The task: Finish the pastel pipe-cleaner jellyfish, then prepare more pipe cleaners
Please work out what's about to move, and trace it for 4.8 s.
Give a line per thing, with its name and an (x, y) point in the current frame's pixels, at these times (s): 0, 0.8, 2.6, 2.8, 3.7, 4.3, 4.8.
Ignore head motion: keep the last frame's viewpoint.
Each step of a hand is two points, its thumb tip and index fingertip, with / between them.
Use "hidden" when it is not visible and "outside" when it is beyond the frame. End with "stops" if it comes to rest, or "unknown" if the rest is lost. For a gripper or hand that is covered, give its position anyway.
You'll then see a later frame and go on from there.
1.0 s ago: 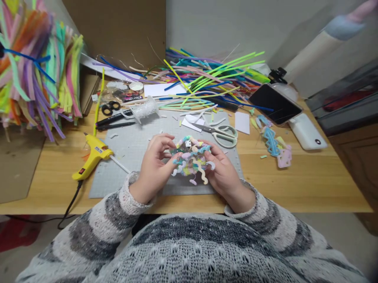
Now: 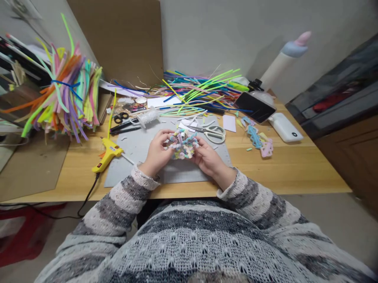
pastel pipe-cleaner jellyfish: (184, 146) (186, 139) hidden (204, 94) (192, 119) (185, 146) (186, 145)
left hand: (177, 145)/(178, 142) (177, 140)/(173, 139) (180, 146)/(178, 148) (179, 146)/(177, 148) (175, 144)/(181, 139) (177, 146)/(177, 137) (151, 121)/(147, 111)

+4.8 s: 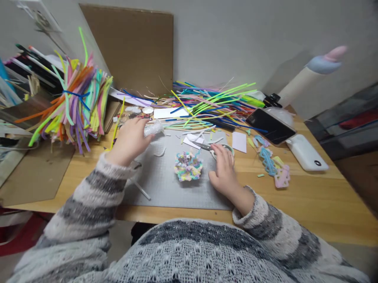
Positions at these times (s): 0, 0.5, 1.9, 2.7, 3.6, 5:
white spool of bead string: (152, 130) (136, 126) (166, 216) (171, 203) (164, 213) (147, 169)
left hand: (154, 137)/(151, 126) (145, 128)/(143, 121) (161, 227)/(180, 202) (177, 209)/(181, 196) (179, 232)/(182, 210) (153, 175)/(149, 161)
right hand: (214, 171)/(210, 146) (219, 165)/(226, 140) (232, 191)/(228, 192) (246, 191)/(242, 193) (209, 203)/(215, 200) (186, 199)/(192, 195)

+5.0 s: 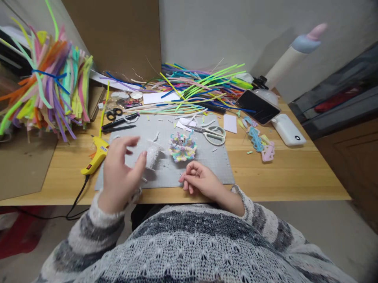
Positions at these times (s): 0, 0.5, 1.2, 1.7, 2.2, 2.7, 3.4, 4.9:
large pale-handled scissors: (207, 131) (207, 131) (207, 131) (207, 131) (207, 131) (207, 131) (217, 128) (173, 175)
left hand: (147, 154)/(142, 141) (181, 179)/(180, 177) (175, 172)/(174, 171) (166, 171)/(167, 165) (153, 162)/(159, 160) (156, 161)/(158, 164) (155, 162)/(158, 165) (144, 168)/(138, 178)
right hand: (182, 177)/(188, 173) (181, 179)/(187, 177) (185, 177)/(189, 177) (181, 189)/(186, 188) (183, 193)/(187, 191) (198, 165)/(199, 170) (220, 132)/(221, 134) (173, 176)/(177, 192)

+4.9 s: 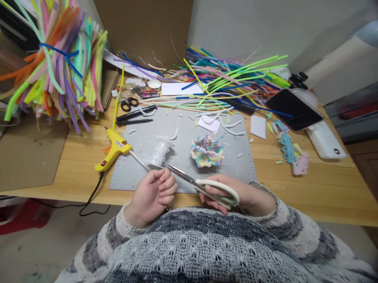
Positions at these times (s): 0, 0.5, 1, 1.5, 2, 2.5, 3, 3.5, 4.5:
pastel pipe-cleaner jellyfish: (207, 152) (207, 152) (207, 152) (207, 152) (207, 152) (212, 151) (232, 159) (225, 166) (224, 173)
large pale-handled scissors: (202, 186) (200, 188) (198, 186) (240, 161) (243, 149) (245, 151) stops
left hand: (167, 173)/(159, 183) (166, 173)/(157, 184) (168, 172)/(160, 183) (194, 172)/(198, 182) (196, 160)/(198, 163) (198, 161)/(203, 163) (191, 163)/(201, 155) (211, 177)/(209, 178) (213, 175)/(209, 179)
right hand: (202, 188)/(202, 202) (199, 194)/(203, 203) (194, 194)/(203, 199) (232, 176)/(229, 168) (250, 155)/(249, 153) (226, 149)/(221, 141) (254, 162)/(224, 143) (242, 173)/(224, 143) (235, 189)/(229, 154)

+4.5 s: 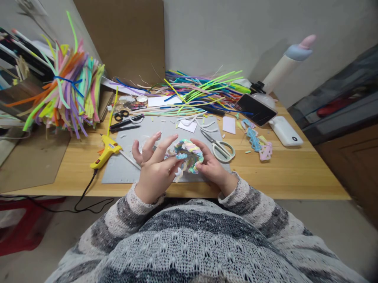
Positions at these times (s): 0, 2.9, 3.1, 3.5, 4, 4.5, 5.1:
pastel pipe-cleaner jellyfish: (188, 156) (182, 90) (194, 119) (182, 145) (185, 143) stops
large pale-handled scissors: (218, 146) (218, 146) (218, 146) (218, 146) (217, 146) (238, 147) (218, 172)
cut piece of bead string: hidden (156, 138) (158, 131) (165, 139) (173, 148) (181, 157) (180, 155)
left hand: (181, 159)/(179, 163) (162, 113)/(160, 111) (159, 119)/(157, 118) (167, 127)/(164, 131) (172, 143)/(171, 150) (183, 157)/(171, 158) (175, 164)/(174, 167)
right hand: (196, 166)/(191, 142) (174, 86)/(170, 82) (202, 109)/(190, 116) (190, 140)/(184, 138) (220, 152)/(220, 147) (238, 152)/(230, 155) (229, 176)/(220, 183)

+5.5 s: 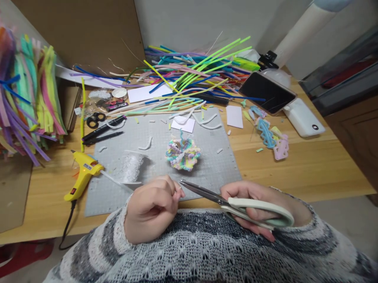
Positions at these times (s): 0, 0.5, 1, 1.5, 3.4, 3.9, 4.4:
large pale-handled scissors: (233, 205) (239, 191) (240, 171) (239, 171) (239, 144) stops
left hand: (177, 199)/(177, 217) (189, 197)/(194, 197) (210, 178)/(215, 170) (209, 180)/(216, 173) unknown
right hand: (248, 218)/(234, 212) (248, 199)/(237, 202) (239, 174)/(239, 179) (237, 174)/(238, 179) (198, 196)/(202, 194) (199, 192)/(201, 190) (204, 171)/(199, 175)

